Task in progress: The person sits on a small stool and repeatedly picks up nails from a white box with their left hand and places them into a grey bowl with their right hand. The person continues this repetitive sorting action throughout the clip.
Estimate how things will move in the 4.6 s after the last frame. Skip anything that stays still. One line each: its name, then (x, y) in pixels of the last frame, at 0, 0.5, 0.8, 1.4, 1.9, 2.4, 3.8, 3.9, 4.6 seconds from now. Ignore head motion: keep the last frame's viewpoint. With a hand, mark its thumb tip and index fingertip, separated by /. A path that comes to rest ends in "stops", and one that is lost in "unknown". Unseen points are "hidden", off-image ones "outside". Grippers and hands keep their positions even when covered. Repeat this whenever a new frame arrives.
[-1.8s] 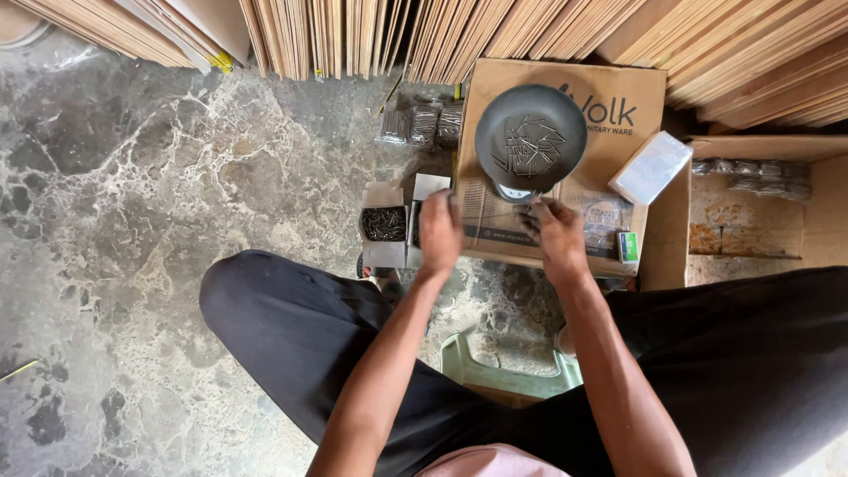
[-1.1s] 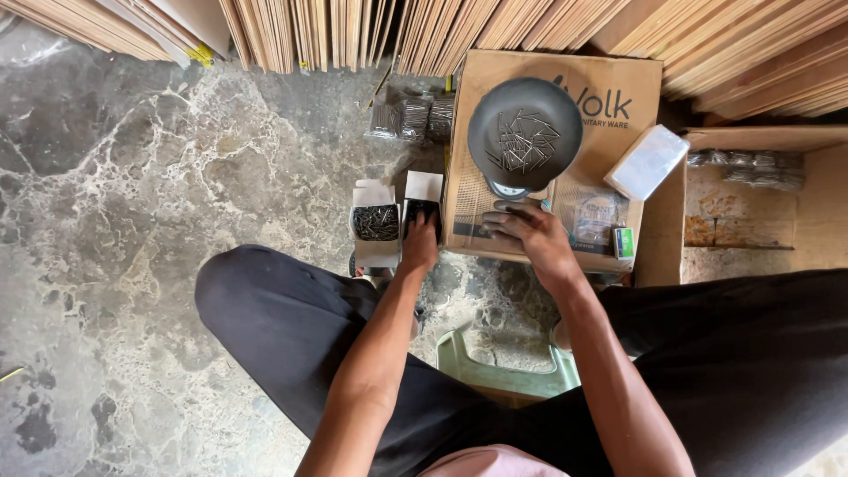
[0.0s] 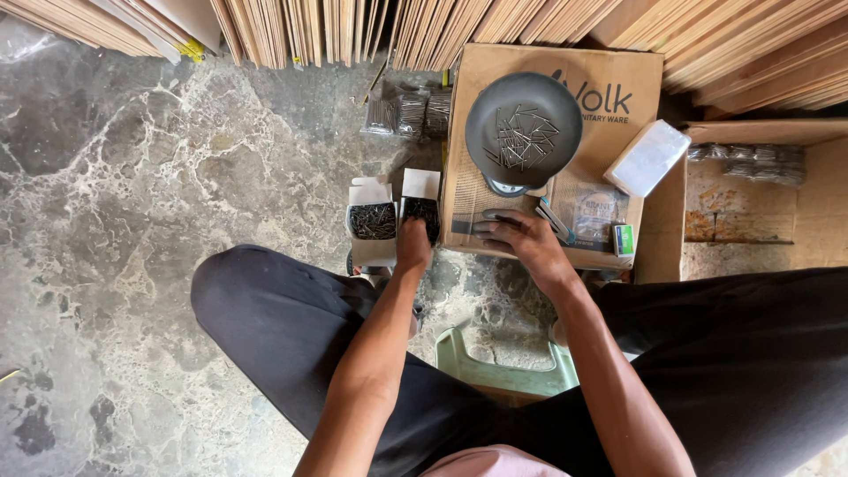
small bunch of nails: hidden hidden hidden hidden hidden hidden (464, 212) (483, 217) (518, 182)
left hand: (424, 240)/(424, 230) (424, 238)/(422, 227) (424, 238)/(423, 225) (427, 242)/(424, 229) (426, 237)/(426, 231) (428, 239)/(426, 231) (453, 217)/(463, 203) (470, 222)/(481, 208) (414, 225)/(418, 219)
right hand: (486, 226)/(484, 213) (486, 226)/(483, 212) (487, 227)/(483, 213) (487, 227)/(484, 212) (487, 228)/(485, 213) (487, 228)/(484, 213) (480, 214)/(478, 207) (487, 209)/(481, 205) (517, 197)/(521, 180)

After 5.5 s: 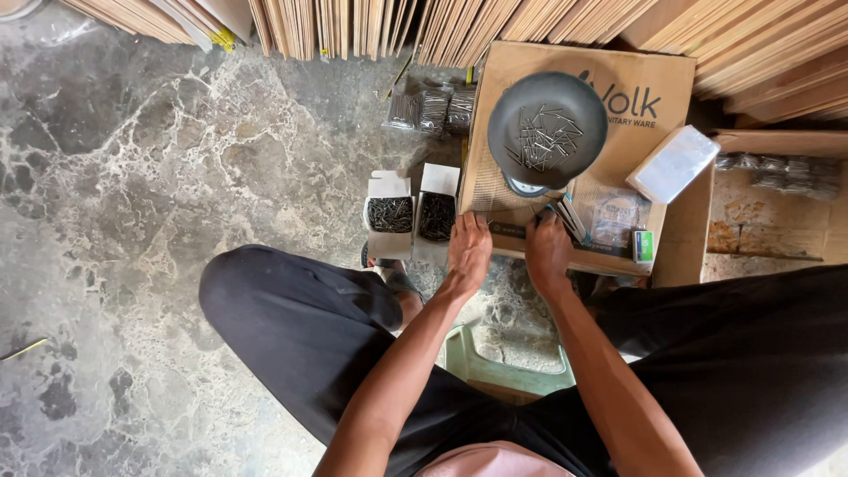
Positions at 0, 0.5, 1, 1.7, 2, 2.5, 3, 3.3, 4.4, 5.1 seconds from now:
small bunch of nails: hidden (505, 219) (509, 219) (554, 173) hidden hidden hidden hidden hidden hidden
small bunch of nails: hidden hidden hidden hidden hidden hidden hidden hidden (440, 213) (523, 205)
left hand: (477, 238)/(477, 230) (508, 220)/(505, 217) (501, 222)/(507, 218) (440, 228)/(437, 215) (444, 235)/(445, 213) (442, 232)/(446, 223) (446, 236)/(444, 222) (448, 230)/(445, 217) (443, 215)/(446, 210) (509, 217)/(523, 214)
right hand: (534, 222)/(553, 213) (515, 221)/(523, 214) (514, 212)/(523, 208) (550, 182)/(555, 170) (504, 215)/(505, 199) (491, 225)/(491, 211) (497, 226)/(496, 210) (500, 226)/(498, 210) (495, 239)/(495, 224) (530, 206)/(523, 200)

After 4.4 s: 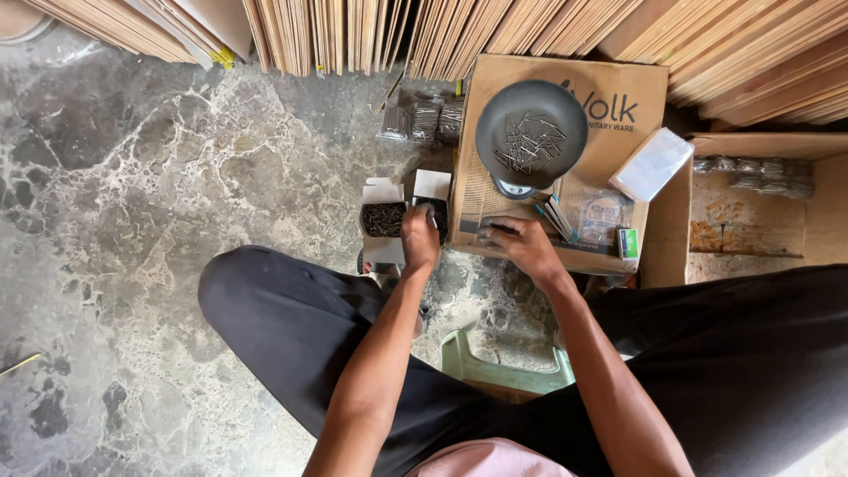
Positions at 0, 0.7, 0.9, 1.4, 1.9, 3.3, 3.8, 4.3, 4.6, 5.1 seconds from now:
small bunch of nails: (432, 215) (509, 201) (513, 199) (529, 163) hidden hidden hidden hidden hidden hidden
small bunch of nails: hidden hidden hidden hidden hidden hidden (508, 216) (521, 165) hidden hidden
left hand: (435, 216)/(437, 211) (496, 212)/(509, 208) (509, 209)/(511, 201) (437, 212)/(440, 206) (435, 243)/(436, 232) (430, 204)/(428, 192) (490, 225)/(505, 212) (425, 223)/(428, 212) (429, 237)/(433, 232) (432, 240)/(433, 235)
right hand: (483, 233)/(483, 220) (516, 202)/(509, 197) (518, 201)/(516, 193) (540, 187)/(548, 167) (491, 213)/(485, 193) (485, 226)/(481, 211) (512, 205)/(502, 207) (516, 196)/(535, 164) (497, 211)/(502, 181) (484, 216)/(482, 196)

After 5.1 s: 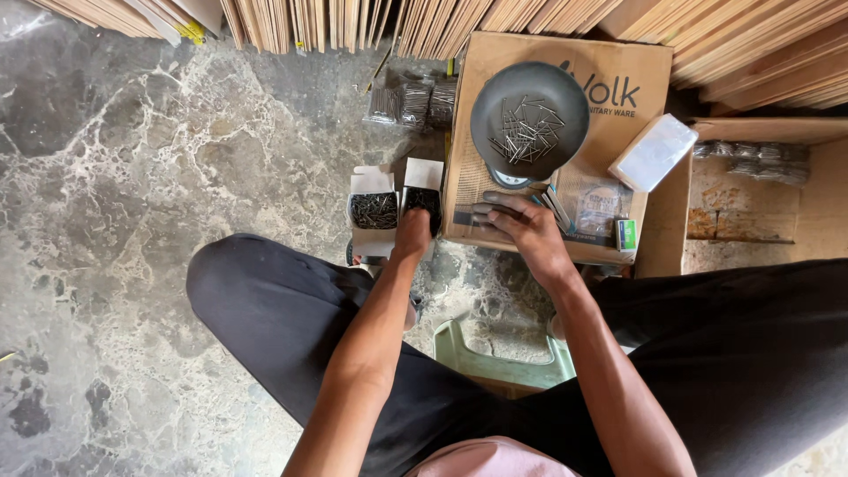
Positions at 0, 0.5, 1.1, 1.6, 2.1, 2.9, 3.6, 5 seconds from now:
small bunch of nails: hidden hidden hidden (488, 208) (526, 196) hidden hidden hidden
left hand: (425, 232)/(426, 228) (429, 232)/(428, 227) (432, 226)/(423, 212) (483, 216)/(485, 205) (433, 208)/(432, 195) (424, 230)/(430, 214) (424, 231)/(424, 220) (430, 231)/(432, 221)
right hand: (484, 218)/(482, 195) (479, 216)/(478, 196) (479, 231)/(477, 216) (484, 208)/(482, 202) (525, 193)/(516, 192) (498, 212)/(495, 189) (499, 215)/(499, 197) (497, 223)/(492, 204)

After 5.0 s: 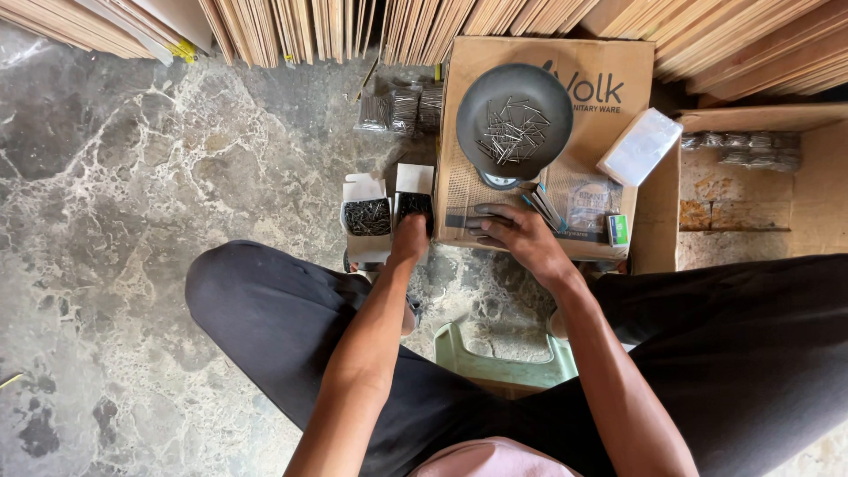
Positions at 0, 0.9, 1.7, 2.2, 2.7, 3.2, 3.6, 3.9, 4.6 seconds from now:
small bunch of nails: hidden hidden (475, 210) (513, 178) hidden hidden hidden hidden hidden
left hand: (423, 234)/(425, 223) (427, 227)/(422, 208) (459, 213)/(469, 205) (429, 199)/(433, 185) (416, 233)/(421, 227) (421, 234)/(421, 229) (423, 231)/(422, 227) (423, 228)/(422, 218) (423, 236)/(424, 232)
right hand: (482, 224)/(477, 204) (479, 224)/(474, 205) (480, 201)/(473, 208) (524, 184)/(524, 170) (496, 207)/(508, 171) (491, 209)/(493, 182) (488, 210)/(487, 185) stops

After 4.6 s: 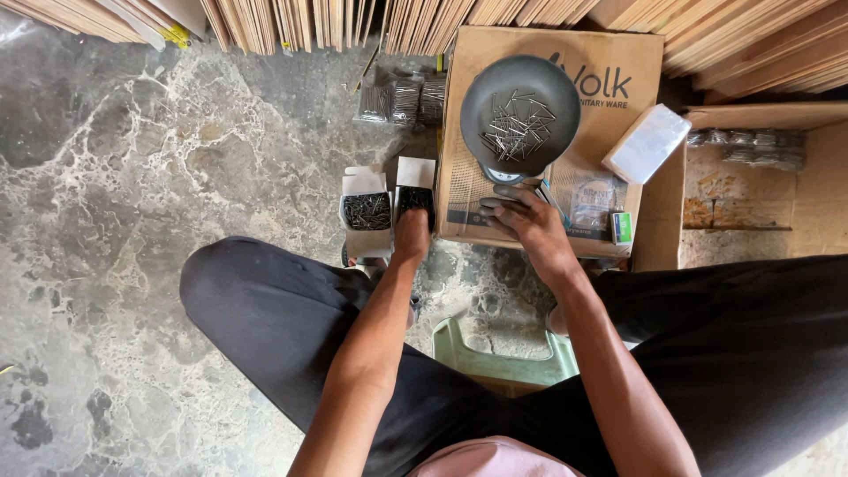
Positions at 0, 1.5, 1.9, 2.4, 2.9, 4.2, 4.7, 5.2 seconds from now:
right hand: (495, 212)/(492, 189) (491, 216)/(489, 192) (491, 213)/(491, 190) (490, 213)/(491, 191) (478, 223)/(479, 202) (494, 211)/(503, 181) (496, 212)/(496, 185) (497, 211)/(497, 186)

